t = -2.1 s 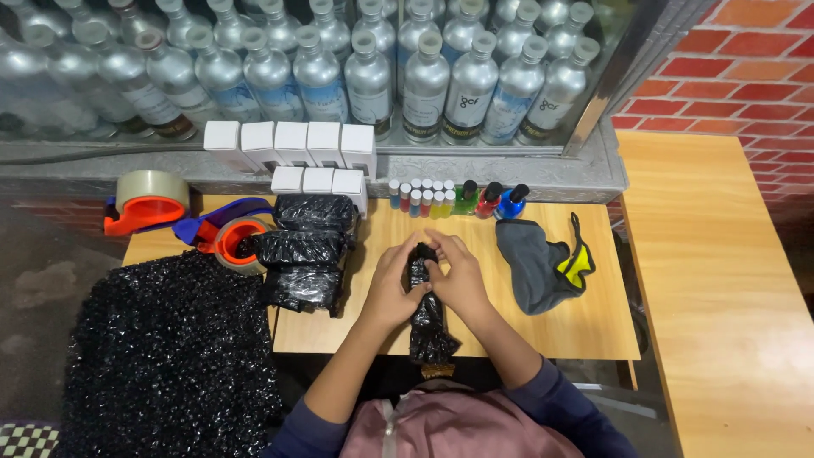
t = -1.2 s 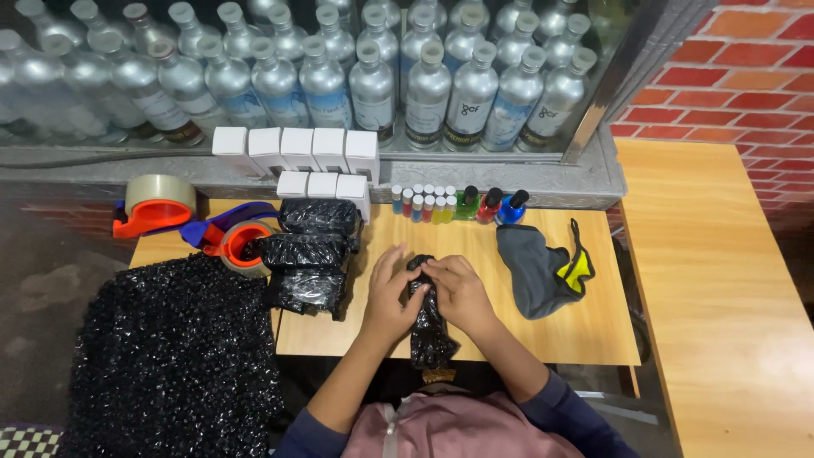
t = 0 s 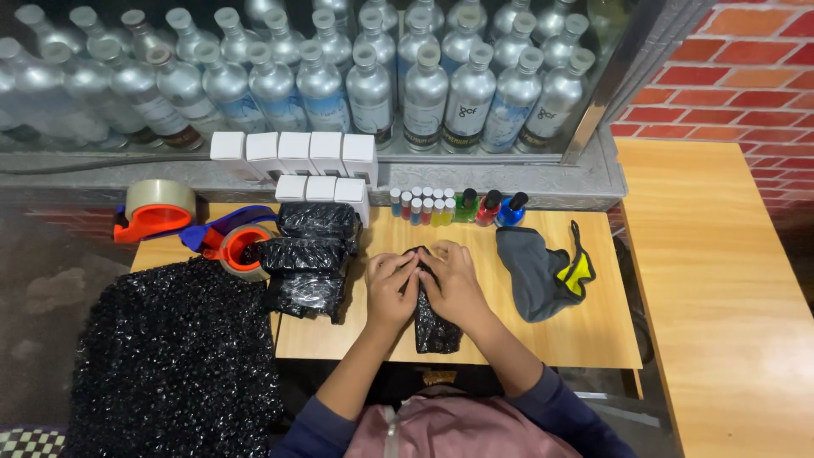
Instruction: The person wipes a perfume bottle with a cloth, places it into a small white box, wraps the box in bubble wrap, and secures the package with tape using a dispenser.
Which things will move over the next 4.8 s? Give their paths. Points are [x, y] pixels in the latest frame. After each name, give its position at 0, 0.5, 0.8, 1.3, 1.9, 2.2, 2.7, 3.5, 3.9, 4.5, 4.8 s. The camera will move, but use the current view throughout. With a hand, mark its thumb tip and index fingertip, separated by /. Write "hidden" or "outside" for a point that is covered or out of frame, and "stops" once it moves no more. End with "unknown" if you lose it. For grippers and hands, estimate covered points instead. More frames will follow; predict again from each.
black bubble-wrapped package: [432, 303] [432, 302] [431, 301] [431, 302] [432, 301] [430, 301] [410, 313] [418, 312] [418, 318] [421, 296] [419, 296]
blue and orange tape dispenser: [234, 242] [234, 242] [234, 242] [236, 243] [218, 219] [191, 247] [459, 261] [492, 258] stops
left hand: [417, 270]/[419, 256] [418, 275]/[418, 259] [354, 330]/[344, 312] [265, 284]/[253, 262] [220, 252]/[205, 244] [221, 299]/[202, 286] [461, 313]/[469, 299] [483, 301]/[497, 268] [397, 285]/[398, 256] [401, 266]/[389, 238] [403, 269]/[388, 256]
right hand: [422, 275]/[419, 253] [423, 274]/[419, 255] [424, 274]/[422, 255] [427, 273]/[422, 255] [428, 272]/[422, 253] [427, 272]/[423, 254] [411, 291]/[408, 269] [419, 285]/[413, 266] [418, 285]/[408, 264] [429, 266]/[433, 244] [427, 285]/[423, 257]

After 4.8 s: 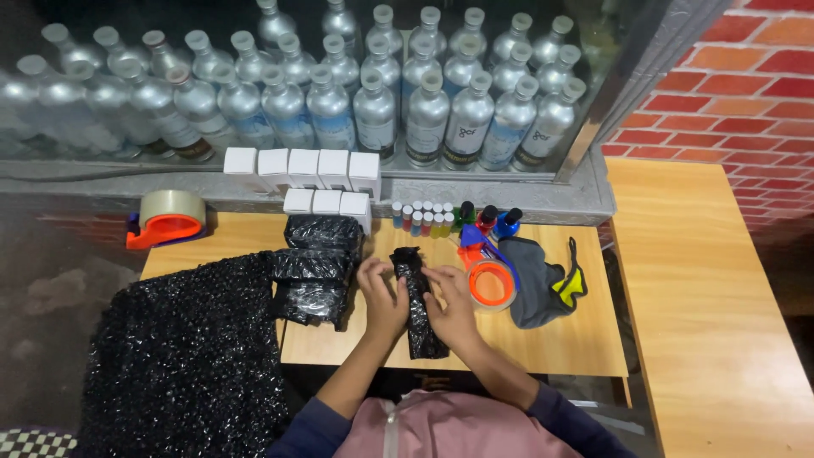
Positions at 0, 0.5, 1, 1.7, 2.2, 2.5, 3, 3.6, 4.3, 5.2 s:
left hand: [404, 279]/[390, 267] [405, 281]/[412, 273] [423, 290]/[417, 280] [425, 288]/[422, 286] [421, 283]/[419, 257] [412, 287]/[413, 258] [412, 288]/[398, 244] [416, 275]/[411, 254] [408, 279]/[398, 271] [415, 277]/[393, 265]
right hand: [426, 295]/[423, 269] [421, 297]/[419, 273] [431, 295]/[425, 273] [441, 289]/[444, 265] [437, 294]/[432, 274] [424, 298]/[420, 275] [424, 302]/[423, 275] [427, 301]/[420, 283] [418, 311]/[419, 272] [422, 296]/[423, 267]

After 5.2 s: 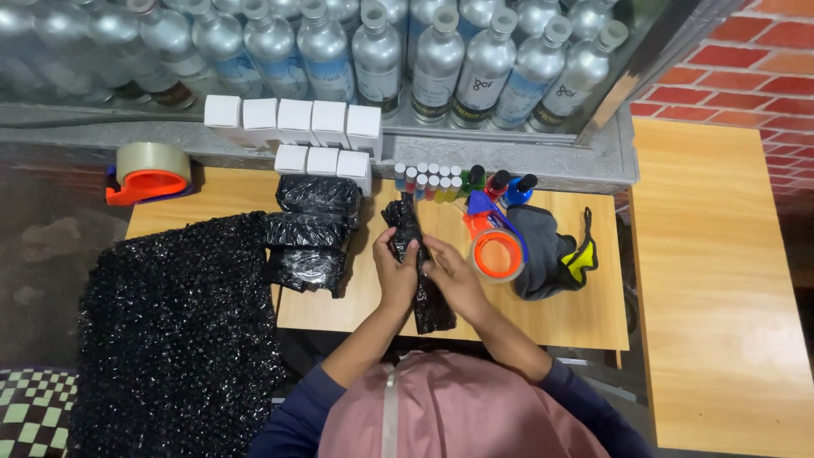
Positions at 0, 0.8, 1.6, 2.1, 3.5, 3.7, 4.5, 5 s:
black bubble-wrapped package: [418, 265] [420, 269] [420, 271] [422, 272] [424, 277] [423, 278] [424, 280] [423, 285]
left hand: [417, 244]/[394, 231] [423, 246]/[392, 217] [425, 251]/[405, 219] [426, 250]/[404, 228] [428, 254]/[396, 208] [429, 251]/[408, 219] [417, 245]/[408, 227] [414, 247]/[415, 233]
right hand: [424, 266]/[426, 234] [417, 221]/[414, 218] [412, 221]/[412, 215] [415, 227]/[418, 214] [410, 231]/[414, 217] [412, 230]/[416, 217] [414, 236]/[413, 219] [427, 246]/[418, 229]

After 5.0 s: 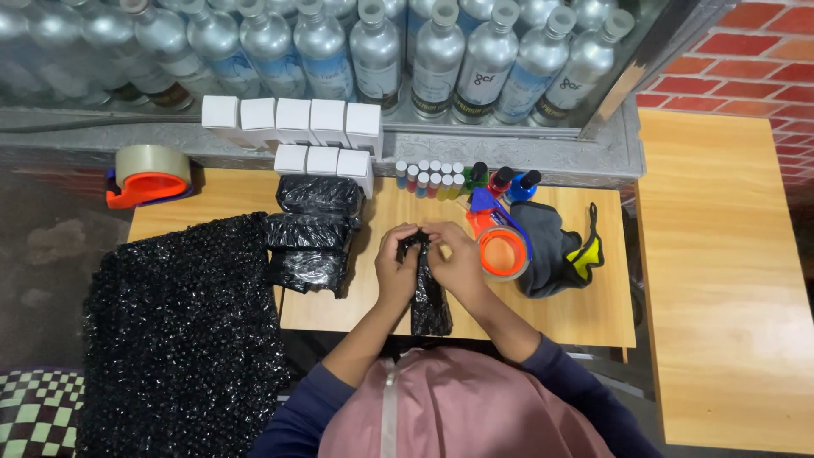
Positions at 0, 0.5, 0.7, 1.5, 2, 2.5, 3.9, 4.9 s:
black bubble-wrapped package: [426, 284] [427, 284] [428, 284] [424, 267] stops
blue and orange tape dispenser: [500, 240] [500, 240] [500, 240] [500, 240] [500, 240] [500, 240] [497, 238] [478, 238]
left hand: [416, 246]/[417, 231] [415, 246]/[419, 240] [414, 245]/[418, 240] [397, 241]/[408, 223] [411, 246]/[411, 222] [413, 246]/[413, 222] stops
right hand: [429, 245]/[420, 227] [430, 244]/[426, 228] [427, 246]/[424, 238] [416, 246]/[415, 222] [417, 246]/[416, 225] [419, 246]/[417, 227] [511, 241]/[530, 214] [490, 239]/[495, 221]

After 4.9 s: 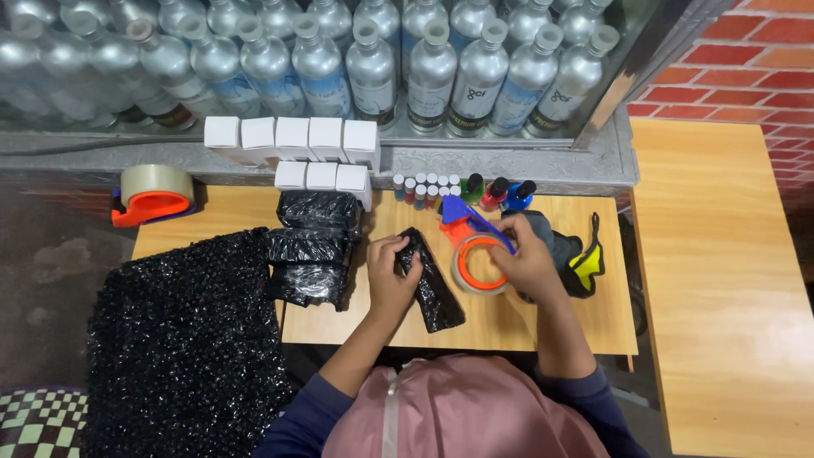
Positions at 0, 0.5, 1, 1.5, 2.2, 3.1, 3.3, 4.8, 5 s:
blue and orange tape dispenser: [477, 249] [444, 249] [436, 258] [436, 258] [436, 263] [438, 262] [438, 261] [446, 282] [444, 282]
left hand: [416, 255]/[409, 241] [416, 254]/[408, 242] [415, 256]/[403, 251] [416, 255]/[399, 233] [419, 255]/[405, 244] [423, 254]/[404, 251] [420, 255]/[403, 252] [403, 238]/[402, 241] [400, 238]/[417, 223]
right hand: [488, 250]/[493, 232] [448, 248]/[464, 226] [439, 257]/[454, 237] [439, 259]/[454, 237] [432, 278]/[440, 241] [433, 265]/[438, 237] [435, 265]/[438, 237] [446, 318]/[448, 277] [447, 323]/[448, 278]

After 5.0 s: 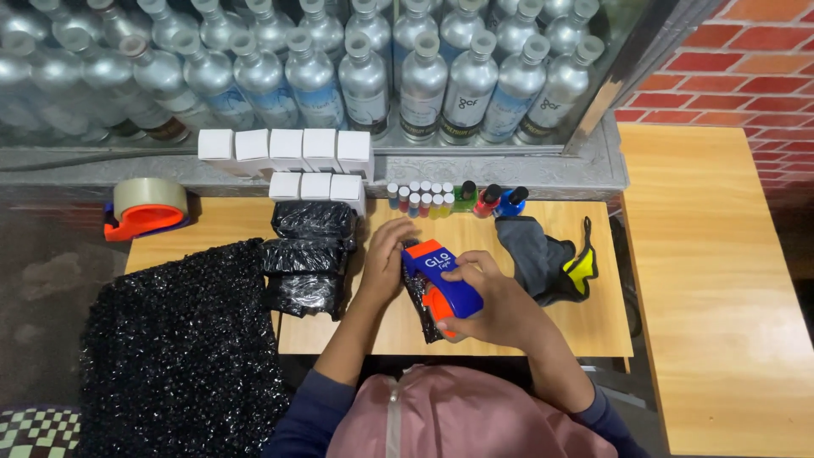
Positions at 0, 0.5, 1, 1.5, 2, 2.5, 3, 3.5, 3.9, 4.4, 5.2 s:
blue and orange tape dispenser: [443, 288] [447, 288] [458, 286] [459, 285] [470, 301] [470, 303] [469, 307] [467, 307] [488, 323] [491, 323] [484, 299]
left hand: [398, 244]/[414, 229] [398, 246]/[415, 238] [401, 246]/[418, 238] [401, 249]/[416, 241] [402, 248]/[416, 247] [414, 248]/[423, 238] [420, 252]/[434, 244] [415, 255]/[429, 249] [415, 256]/[430, 247] [417, 259]/[439, 266] [425, 266]/[438, 264]
right hand: [446, 329]/[445, 283] [454, 302]/[449, 267] [442, 305]/[468, 256] [443, 300]/[465, 251] [455, 322]/[472, 269] [455, 321]/[468, 273] [447, 329]/[468, 274] [445, 342]/[465, 277] [467, 356]/[478, 296] [477, 348]/[478, 294] [456, 287]/[469, 270]

